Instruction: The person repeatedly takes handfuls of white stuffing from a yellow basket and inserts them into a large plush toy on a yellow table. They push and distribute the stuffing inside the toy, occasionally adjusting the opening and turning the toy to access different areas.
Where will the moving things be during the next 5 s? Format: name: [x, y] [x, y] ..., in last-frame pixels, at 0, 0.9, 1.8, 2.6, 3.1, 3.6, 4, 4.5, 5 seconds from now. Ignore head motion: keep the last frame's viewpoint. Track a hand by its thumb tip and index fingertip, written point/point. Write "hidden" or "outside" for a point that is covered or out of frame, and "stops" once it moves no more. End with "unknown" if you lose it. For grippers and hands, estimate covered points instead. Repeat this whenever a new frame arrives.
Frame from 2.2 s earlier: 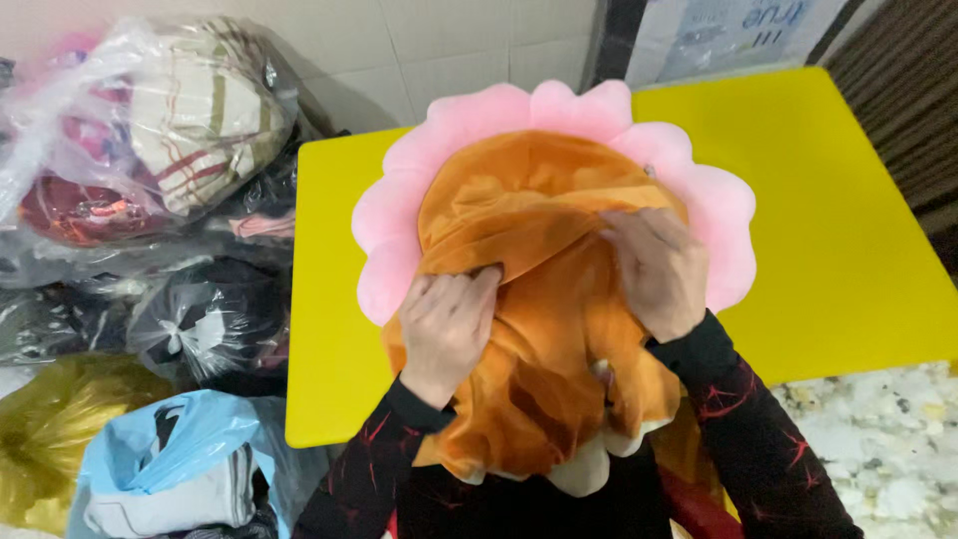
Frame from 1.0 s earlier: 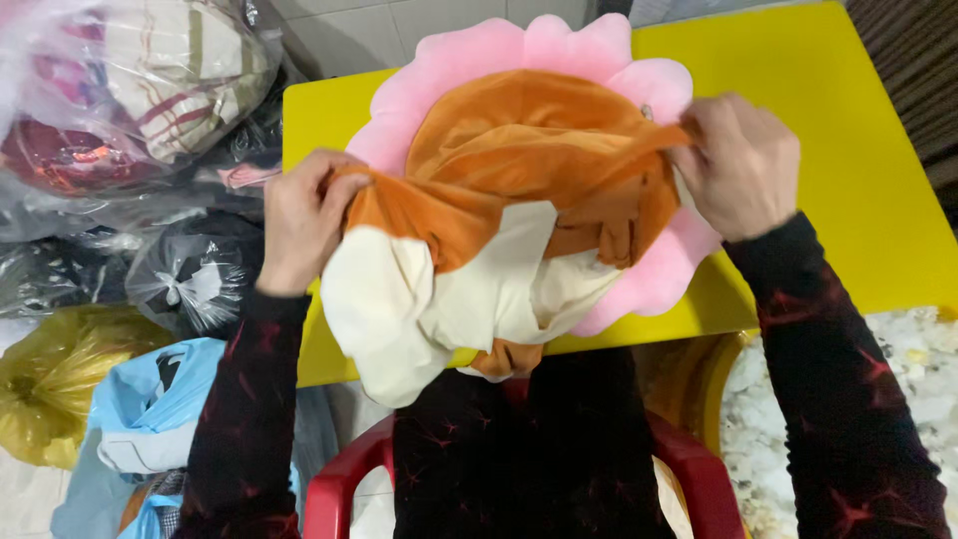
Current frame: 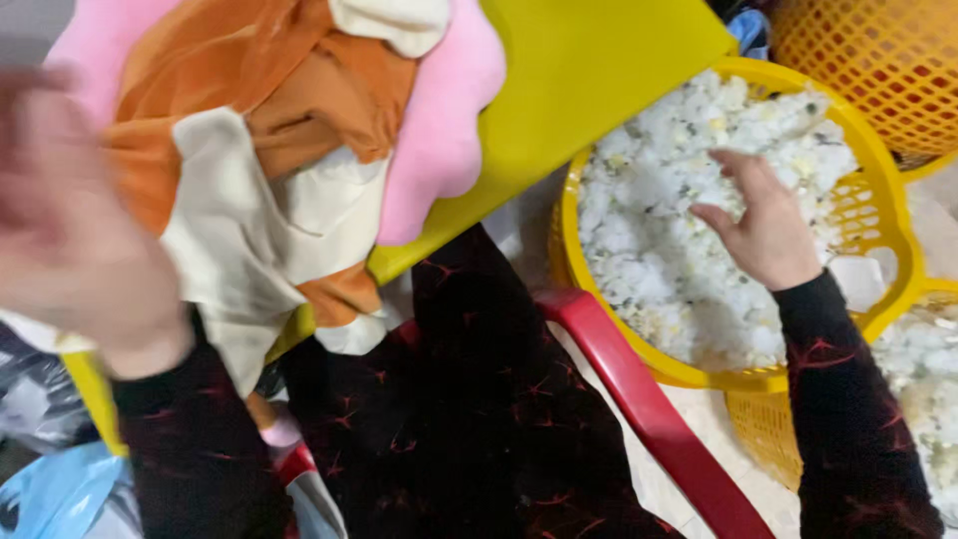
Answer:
orange and cream plush lion with pink mane: [262, 150] [262, 150] [261, 184] [241, 194] [283, 208] [281, 172] [281, 172] [281, 172] [271, 186]
handful of white stuffing: hidden [691, 258] [302, 204] [298, 213] [341, 200] [341, 200] [341, 200] [341, 200] hidden
handful of white stuffing: hidden hidden hidden hidden hidden hidden [618, 258] [642, 250] [344, 196]
left hand: [211, 134]/[148, 78] [696, 270]/[686, 234] [351, 285]/[311, 232] [307, 285]/[278, 242] [358, 253]/[330, 217] [619, 281]/[618, 268] [616, 276]/[616, 256] [659, 275]/[655, 231] [351, 262]/[343, 232]
right hand: [688, 214]/[707, 163] [709, 281]/[712, 253] [354, 242]/[332, 217] [352, 248]/[340, 204] [505, 223]/[486, 201] [640, 321]/[625, 280] [629, 269]/[634, 242] [662, 270]/[661, 242] [389, 236]/[364, 217]

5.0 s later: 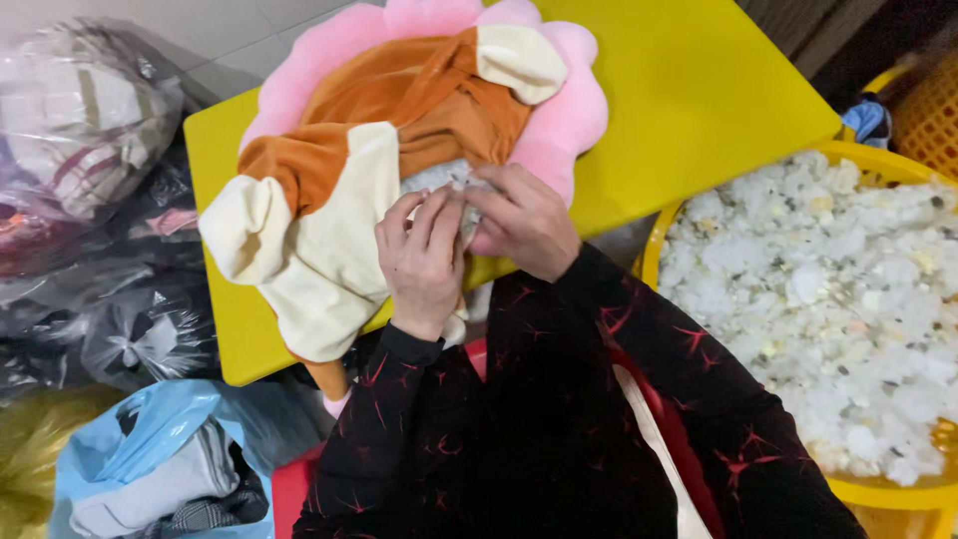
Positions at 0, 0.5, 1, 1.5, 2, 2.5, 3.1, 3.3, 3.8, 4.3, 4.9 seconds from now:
orange and cream plush lion with pink mane: [404, 157] [396, 144] [398, 132] [394, 148] [404, 138] [406, 139] stops
handful of white stuffing: [454, 183] [441, 165] [434, 147] stops
handful of white stuffing: hidden hidden hidden hidden hidden hidden hidden hidden [794, 324] [805, 314] [787, 267]
left hand: [458, 227]/[460, 197] [444, 232]/[425, 187] [448, 188]/[399, 159] [450, 196]/[427, 159] [405, 145]/[361, 82] [378, 149]/[350, 65] [690, 268]/[699, 220] [750, 310]/[759, 274] [781, 351]/[784, 289] [788, 303]/[781, 281] [768, 264]/[760, 256]
right hand: [492, 214]/[477, 190] [444, 194]/[430, 168] [437, 156]/[447, 127] [445, 171]/[441, 138] [429, 160]/[449, 67] [463, 127]/[446, 33] [753, 254]/[748, 217] [777, 349]/[776, 326] [805, 339]/[808, 327] [829, 357]/[835, 307] [755, 297]/[797, 234]

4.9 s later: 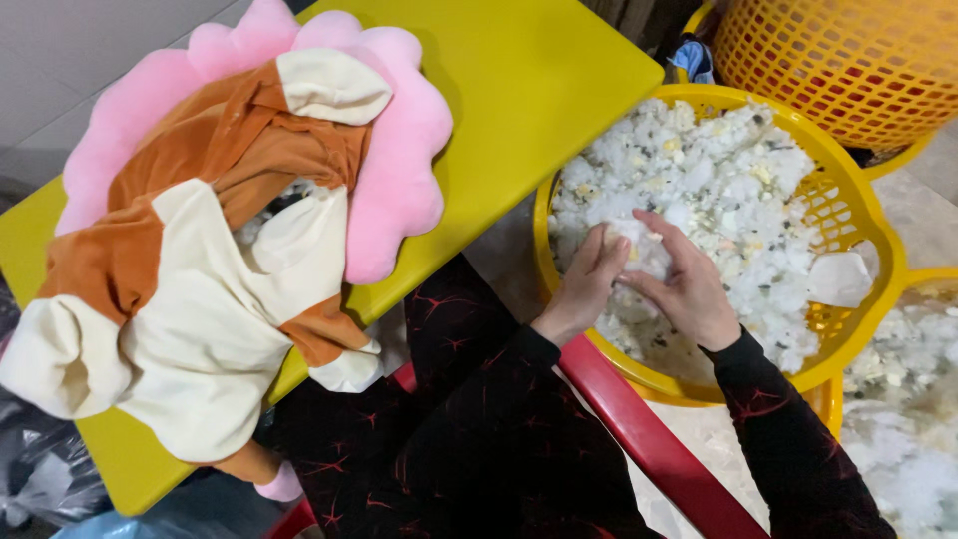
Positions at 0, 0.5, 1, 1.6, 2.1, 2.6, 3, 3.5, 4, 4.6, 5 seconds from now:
orange and cream plush lion with pink mane: [232, 217] [232, 217] [222, 209] [212, 206] [230, 206] [212, 207] [224, 205] [221, 209] [36, 114] [151, 163] [209, 178]
handful of white stuffing: [636, 247] [273, 228] [217, 229] [208, 229] [213, 228] [181, 230] [181, 230] [181, 230] outside hidden hidden
left hand: [627, 243]/[622, 234] [287, 254]/[264, 238] [251, 266]/[243, 252] [282, 293]/[248, 243] [275, 270]/[220, 246] [221, 229]/[127, 193] [211, 237]/[130, 194] [155, 284]/[142, 294] outside [159, 251]/[122, 246] [196, 261]/[153, 267]
right hand: [624, 278]/[642, 209] [349, 224]/[325, 202] [295, 244]/[254, 216] [285, 245]/[247, 197] [274, 213]/[272, 207] [237, 210]/[171, 138] [274, 209]/[204, 138] [289, 151]/[290, 144] outside [224, 173]/[213, 142] [277, 189]/[303, 170]

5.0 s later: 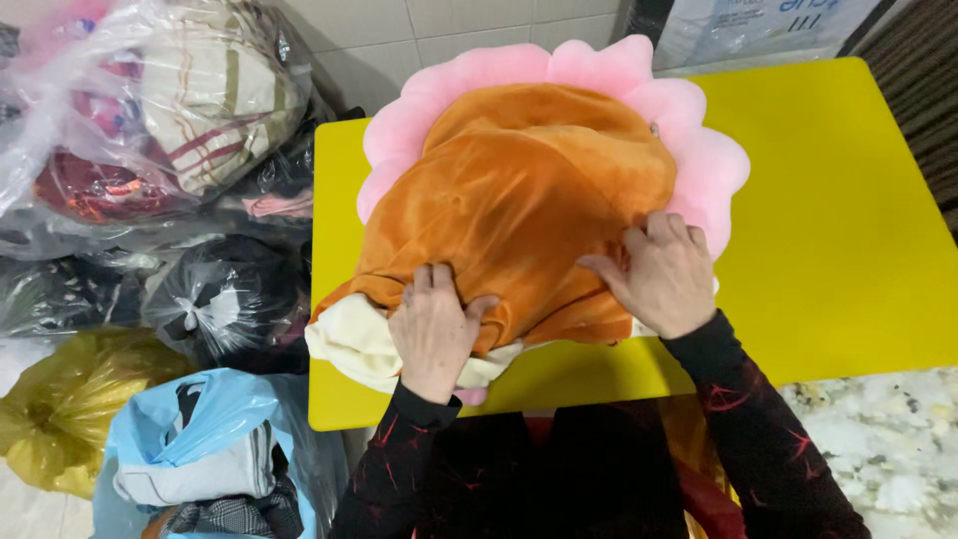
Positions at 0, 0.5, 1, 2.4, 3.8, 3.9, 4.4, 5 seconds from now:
orange and cream plush lion with pink mane: [531, 217] [531, 235] [530, 212] [531, 231] [539, 244] [539, 232] [536, 239] [547, 228]
left hand: [488, 298]/[451, 283] [480, 246]/[456, 235] [481, 283]/[476, 235] [476, 294]/[431, 233] [493, 272]/[443, 263] [484, 270]/[457, 258] [491, 204]/[468, 177] [536, 351]/[534, 329]
right hand: [591, 267]/[626, 262] [603, 243]/[632, 250] [620, 229]/[620, 231] [585, 269]/[602, 229] [594, 266]/[618, 260] [581, 263]/[610, 255] [608, 195]/[629, 171] [621, 312]/[611, 301]

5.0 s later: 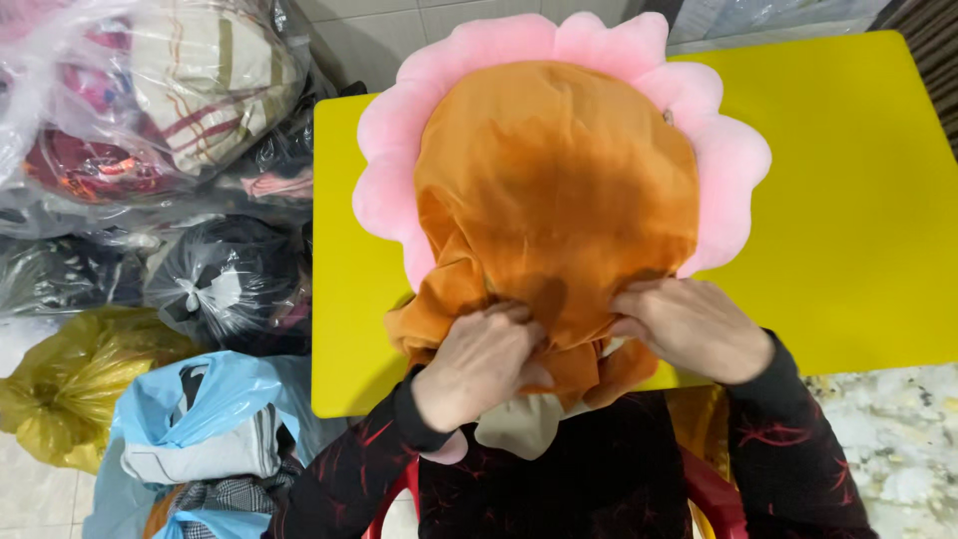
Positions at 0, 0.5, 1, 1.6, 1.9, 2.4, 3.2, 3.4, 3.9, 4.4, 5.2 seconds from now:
orange and cream plush lion with pink mane: [554, 217] [553, 231] [544, 220] [543, 199] [541, 208] [536, 217] [530, 200] [529, 193] [527, 214] [541, 241] [517, 250]
handful of white stuffing: hidden hidden hidden hidden hidden hidden [553, 233] [553, 221] [533, 232] [581, 287] [576, 275]
left hand: [540, 345]/[538, 322] [487, 210]/[482, 182] [521, 235]/[456, 167] [451, 222]/[417, 195] [486, 315]/[484, 307] [379, 287]/[383, 278] [324, 146]/[327, 117] [361, 99]/[342, 57] [453, 206]/[433, 160] [472, 308]/[456, 246] outside/[855, 531]
right hand: [629, 305]/[618, 293] [622, 185]/[623, 185] [589, 241]/[613, 228] [645, 224]/[667, 191] [654, 308]/[667, 297] [712, 181]/[730, 170] [650, 188]/[651, 164] [616, 139]/[639, 92] [589, 271]/[608, 192] [652, 309]/[643, 238] outside

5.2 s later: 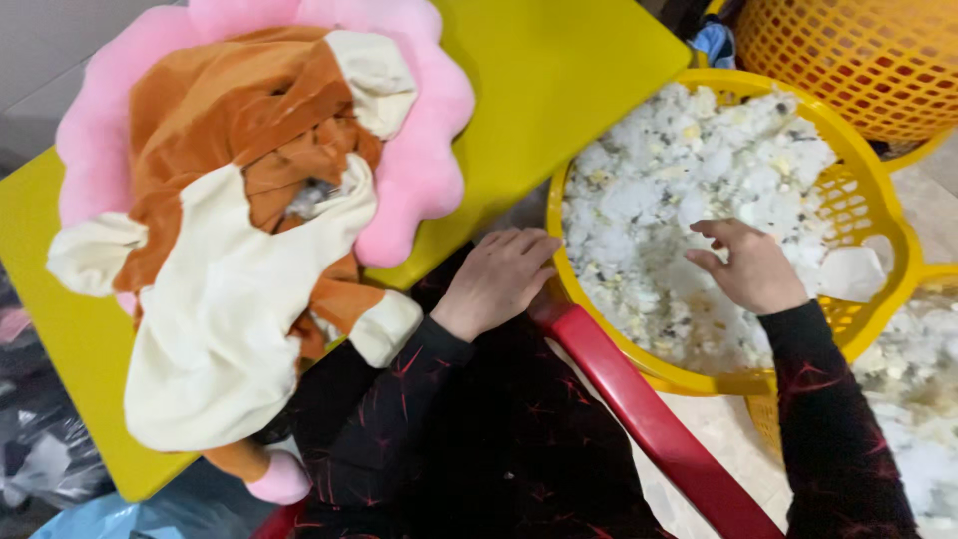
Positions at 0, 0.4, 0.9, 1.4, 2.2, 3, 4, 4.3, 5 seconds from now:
orange and cream plush lion with pink mane: [262, 217] [262, 217] [262, 217] [262, 217] [262, 217] [268, 216] [281, 191] [267, 191] [289, 189]
handful of white stuffing: hidden hidden [706, 265] [709, 252] [623, 217] [247, 229] [255, 206] [245, 210] [252, 195]
left hand: [546, 270]/[551, 244] [619, 269]/[614, 256] [700, 286]/[686, 222] [686, 268]/[687, 236] [594, 242]/[601, 204] [264, 298]/[235, 277] [173, 202]/[163, 192] [178, 223]/[154, 194] [201, 193]/[169, 165]
right hand: [683, 261]/[691, 222] [707, 280]/[707, 271] [736, 245]/[740, 236] [705, 286]/[721, 216] [705, 269]/[721, 217] [293, 230]/[264, 211] [299, 182]/[254, 101] [311, 191]/[250, 103] [278, 175]/[227, 90]

